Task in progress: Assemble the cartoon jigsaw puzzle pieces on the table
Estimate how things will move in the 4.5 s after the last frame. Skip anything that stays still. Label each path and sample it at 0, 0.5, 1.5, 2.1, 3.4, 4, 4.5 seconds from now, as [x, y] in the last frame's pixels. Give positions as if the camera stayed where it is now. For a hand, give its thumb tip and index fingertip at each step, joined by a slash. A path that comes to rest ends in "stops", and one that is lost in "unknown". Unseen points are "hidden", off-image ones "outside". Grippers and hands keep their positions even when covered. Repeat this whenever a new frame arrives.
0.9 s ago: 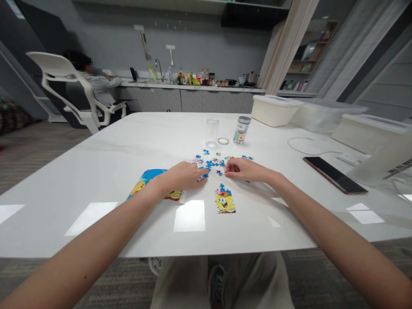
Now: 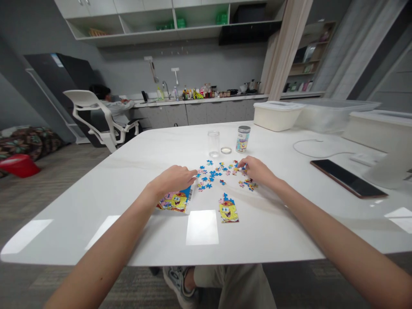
left hand: [194, 179]/[194, 176] [197, 180]/[194, 179] [198, 181]/[199, 175] [198, 181]/[198, 177] [195, 179]/[197, 175] [202, 187]/[202, 186] [203, 184]/[203, 183]
right hand: [249, 170]/[238, 169] [257, 164]/[247, 161] [251, 146]/[251, 136] [247, 153]/[245, 149] [238, 159]/[238, 177] [226, 186]/[220, 183] [227, 183]/[224, 181]

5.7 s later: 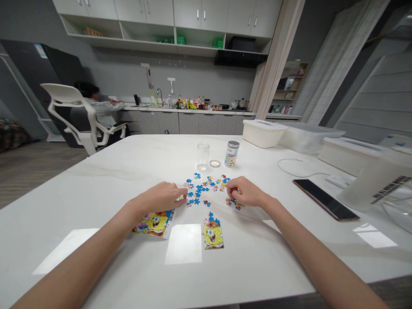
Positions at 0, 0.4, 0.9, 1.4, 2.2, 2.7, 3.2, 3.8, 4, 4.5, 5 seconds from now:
blue jigsaw piece: hidden hidden hidden hidden hidden hidden [232, 180] [229, 179] [227, 181] [215, 208] [215, 214]
left hand: [187, 198]/[182, 200] [188, 199]/[186, 197] [189, 201]/[187, 197] [188, 200]/[186, 197] [189, 202]/[186, 200] [189, 203]/[188, 202] [191, 205]/[189, 206] [190, 206]/[190, 206] [191, 206]/[191, 206] [202, 223]/[208, 221] [201, 225]/[210, 223]
right hand: [236, 193]/[234, 199] [246, 180]/[245, 188] [238, 185]/[238, 194] [231, 199]/[230, 208] [252, 180]/[247, 185] [246, 184]/[243, 181] [234, 184]/[232, 182] [231, 181]/[229, 182] [227, 179]/[227, 182] [220, 208]/[217, 208] [218, 213]/[215, 211]

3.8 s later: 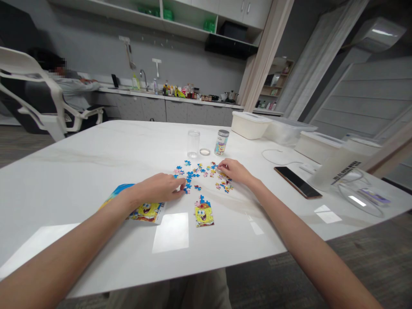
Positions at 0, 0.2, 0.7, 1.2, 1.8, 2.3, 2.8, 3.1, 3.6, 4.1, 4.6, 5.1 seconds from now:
blue jigsaw piece: [218, 167] [217, 168] [206, 191] [206, 196] [203, 197] [205, 196] [206, 197] [205, 198] [218, 166] [236, 167] stops
blue jigsaw piece: hidden hidden hidden hidden hidden hidden hidden hidden hidden [231, 168] [225, 169] [212, 185]
left hand: [181, 191]/[180, 191] [182, 192]/[181, 192] [193, 206]/[198, 205] [193, 208]/[201, 206] [193, 208]/[200, 206] [193, 209]/[202, 207] [194, 208]/[202, 208] [192, 209]/[201, 208] [193, 208]/[199, 206] [193, 205]/[196, 202] [192, 204]/[200, 198] [192, 204]/[199, 199]
right hand: [220, 168]/[218, 170] [217, 166]/[216, 170] [210, 191]/[208, 191] [209, 196]/[206, 194] [208, 197]/[204, 199] [209, 198]/[205, 198] [208, 198]/[206, 198] [209, 198]/[206, 199] [219, 167]/[220, 167] [238, 167]/[238, 167] [225, 169]/[225, 169] [213, 186]/[213, 186]

